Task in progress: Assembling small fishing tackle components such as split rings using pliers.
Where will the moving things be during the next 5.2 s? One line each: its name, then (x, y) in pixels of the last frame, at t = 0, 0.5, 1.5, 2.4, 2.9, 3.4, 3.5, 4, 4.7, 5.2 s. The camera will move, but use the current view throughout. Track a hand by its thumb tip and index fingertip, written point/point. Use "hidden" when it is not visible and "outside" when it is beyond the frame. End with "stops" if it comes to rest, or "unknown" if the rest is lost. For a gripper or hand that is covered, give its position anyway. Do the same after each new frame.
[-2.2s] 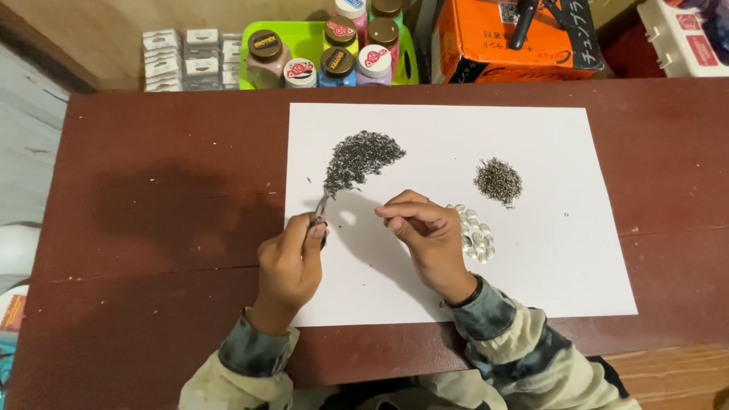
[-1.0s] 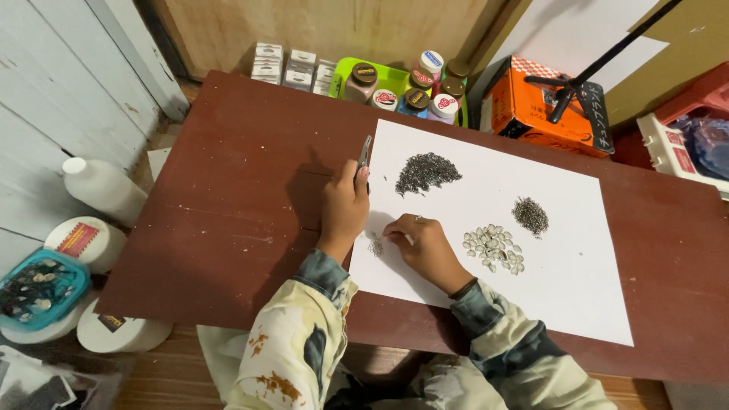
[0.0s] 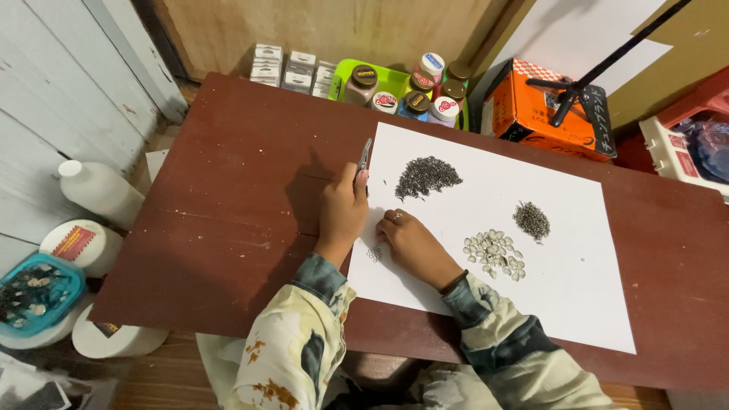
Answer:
black-handled pliers: (362, 167) (363, 167) (388, 196) (417, 227) (420, 229) stops
left hand: (362, 171)/(360, 184) (363, 173)/(361, 184) (393, 197)/(388, 207) (420, 225)/(418, 243) (422, 231)/(421, 246) (424, 231)/(421, 248) (423, 231)/(420, 250) (416, 228)/(409, 242) (418, 230)/(415, 243) (417, 235)/(414, 246)
right hand: (381, 236)/(381, 234) (392, 242)/(389, 239) (416, 224)/(415, 227) (437, 207)/(437, 212) (439, 208)/(438, 212) (444, 207)/(442, 212) (444, 209)/(443, 213) (437, 212)/(436, 211) (447, 209)/(448, 208) (444, 214)/(445, 213)

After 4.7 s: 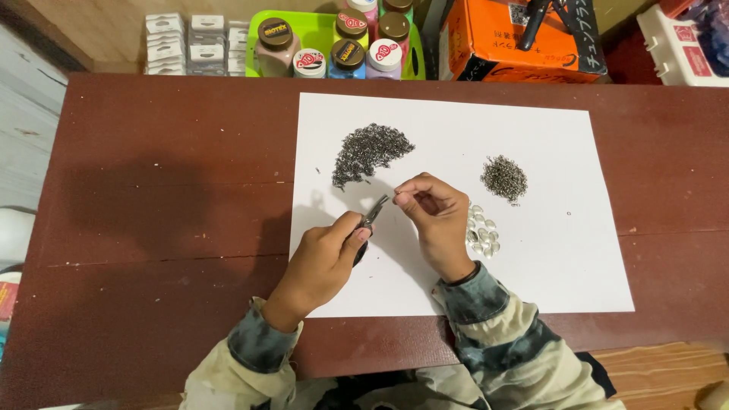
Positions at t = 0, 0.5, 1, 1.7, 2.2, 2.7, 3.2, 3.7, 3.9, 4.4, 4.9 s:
black-handled pliers: (366, 224) (367, 226) (365, 226) (369, 230) (371, 230) (371, 232) (372, 233) (368, 233) (368, 232) (369, 235) (368, 243)
left hand: (362, 226)/(364, 239) (363, 231)/(364, 242) (362, 234)/(363, 238) (366, 236)/(366, 250) (370, 232)/(369, 243) (368, 235)/(368, 247) (368, 236)/(369, 249) (366, 235)/(370, 252) (366, 234)/(370, 252) (369, 239)/(371, 260) (370, 245)/(369, 269)
right hand: (393, 193)/(394, 190) (389, 200)/(390, 199) (386, 203)/(389, 200) (385, 205)/(387, 200) (389, 205)/(390, 200) (388, 207)/(389, 202) (390, 207)/(389, 201) (394, 205)/(402, 188) (392, 206)/(403, 180) (394, 203)/(411, 168) (393, 210)/(405, 152)

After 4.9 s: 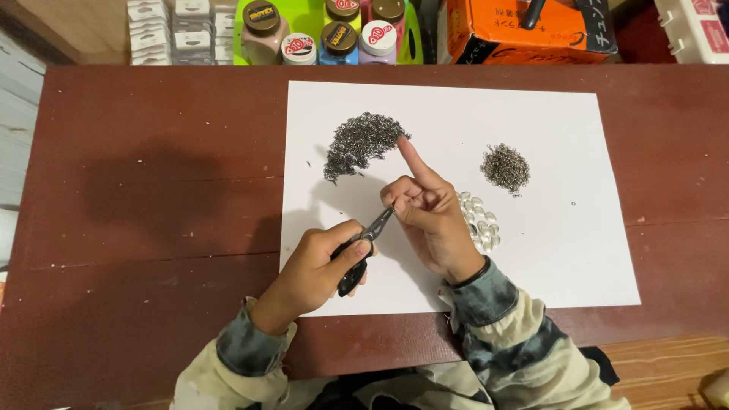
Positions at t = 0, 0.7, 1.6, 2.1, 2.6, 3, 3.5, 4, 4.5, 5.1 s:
black-handled pliers: (364, 240) (366, 232) (334, 218) (361, 226) (464, 190) (410, 164) (257, 182) (265, 182) stops
left hand: (367, 242)/(366, 267) (361, 238)/(360, 249) (331, 222)/(339, 233) (359, 231)/(361, 241) (471, 197)/(460, 204) (421, 174)/(421, 173) (268, 179)/(277, 190) (273, 178)/(282, 194) (277, 183)/(285, 198) (278, 183)/(285, 200)
right hand: (391, 205)/(404, 144) (395, 204)/(413, 135) (395, 206)/(423, 132) (393, 196)/(431, 122) (522, 171)/(548, 130) (506, 165)/(510, 145) (338, 233)/(330, 219) (324, 239)/(319, 235) (321, 240)/(318, 234) (316, 240)/(318, 232)

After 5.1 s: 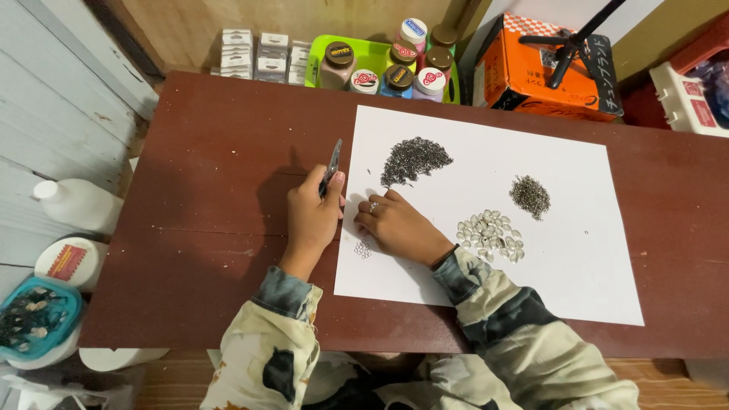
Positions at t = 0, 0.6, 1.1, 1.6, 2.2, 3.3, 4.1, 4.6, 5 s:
black-handled pliers: (330, 173) (368, 200) (397, 218) (397, 220) (398, 224) (385, 216) (375, 211) (389, 221) (393, 226)
small metal split ring: hidden (404, 204) (419, 194) (418, 196) (419, 199) (405, 188) (393, 183) (409, 193) (415, 200)
left hand: (338, 173)/(340, 189) (370, 199)/(377, 205) (398, 221)/(404, 228) (396, 221)/(398, 233) (398, 224)/(399, 241) (385, 215)/(389, 234) (376, 210)/(381, 227) (390, 219)/(394, 240) (394, 223)/(396, 246)
right hand: (358, 230)/(360, 224) (406, 200)/(406, 197) (420, 197)/(431, 175) (420, 201)/(436, 177) (417, 204)/(432, 177) (411, 175)/(414, 154) (416, 164)/(418, 164) (411, 199)/(422, 183) (414, 203)/(424, 183)

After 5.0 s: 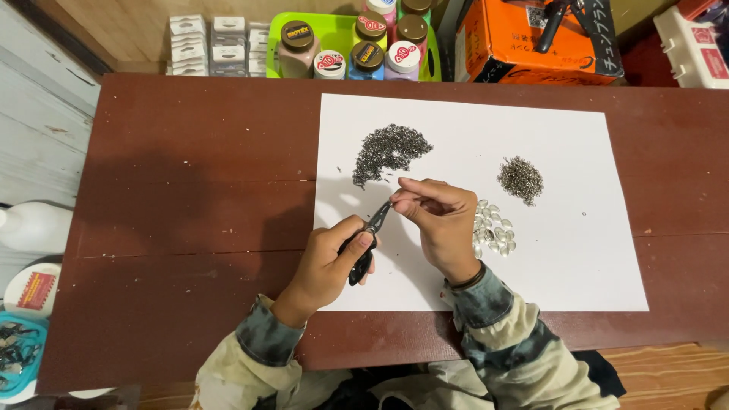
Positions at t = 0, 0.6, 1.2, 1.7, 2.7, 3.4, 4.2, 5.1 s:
black-handled pliers: (367, 235) (368, 236) (370, 237) (364, 242) (364, 230) (365, 236) (355, 226) (307, 193)
left hand: (368, 232)/(372, 256) (370, 235)/(372, 260) (370, 236)/(372, 262) (368, 242)/(366, 265) (355, 232)/(356, 229) (363, 237)/(363, 256) (352, 231)/(355, 239) (305, 196)/(312, 205)
right hand: (391, 204)/(400, 181) (394, 206)/(412, 168) (396, 205)/(418, 164) (392, 207)/(414, 168) (393, 205)/(407, 156) (394, 203)/(413, 148) (393, 203)/(402, 162) (350, 225)/(352, 226)

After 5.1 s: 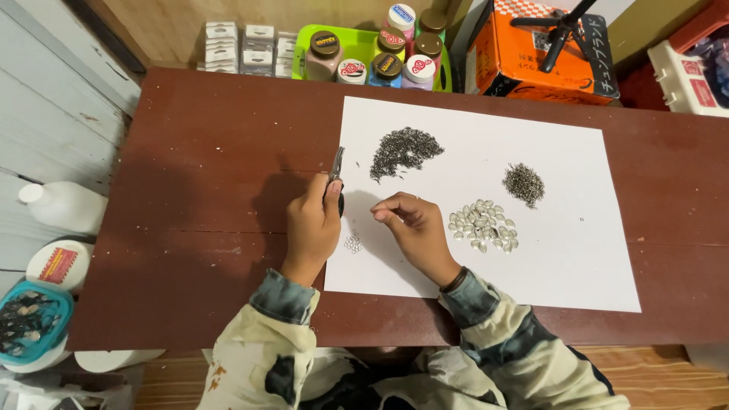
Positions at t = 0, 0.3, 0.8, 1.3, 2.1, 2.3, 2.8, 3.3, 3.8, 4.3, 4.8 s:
black-handled pliers: (335, 180) (333, 179) (331, 178) (341, 183) (386, 215) (385, 216) (382, 217) (383, 214) (385, 215) stops
left hand: (333, 182)/(338, 191) (334, 183)/(334, 191) (331, 183)/(333, 193) (340, 186)/(344, 201) (389, 215)/(390, 232) (388, 213)/(390, 233) (382, 216)/(381, 237) (381, 216)/(378, 229) (384, 220)/(383, 230) (384, 220)/(381, 234) (382, 220)/(384, 237)
right hand: (372, 211)/(373, 212) (364, 217)/(359, 215) (356, 224)/(352, 220) (367, 203)/(370, 201) (411, 182)/(411, 187) (410, 185)/(412, 190) (404, 193)/(406, 192) (401, 193)/(402, 191) (405, 192)/(406, 189) (402, 196)/(404, 191) (406, 192)/(411, 189)

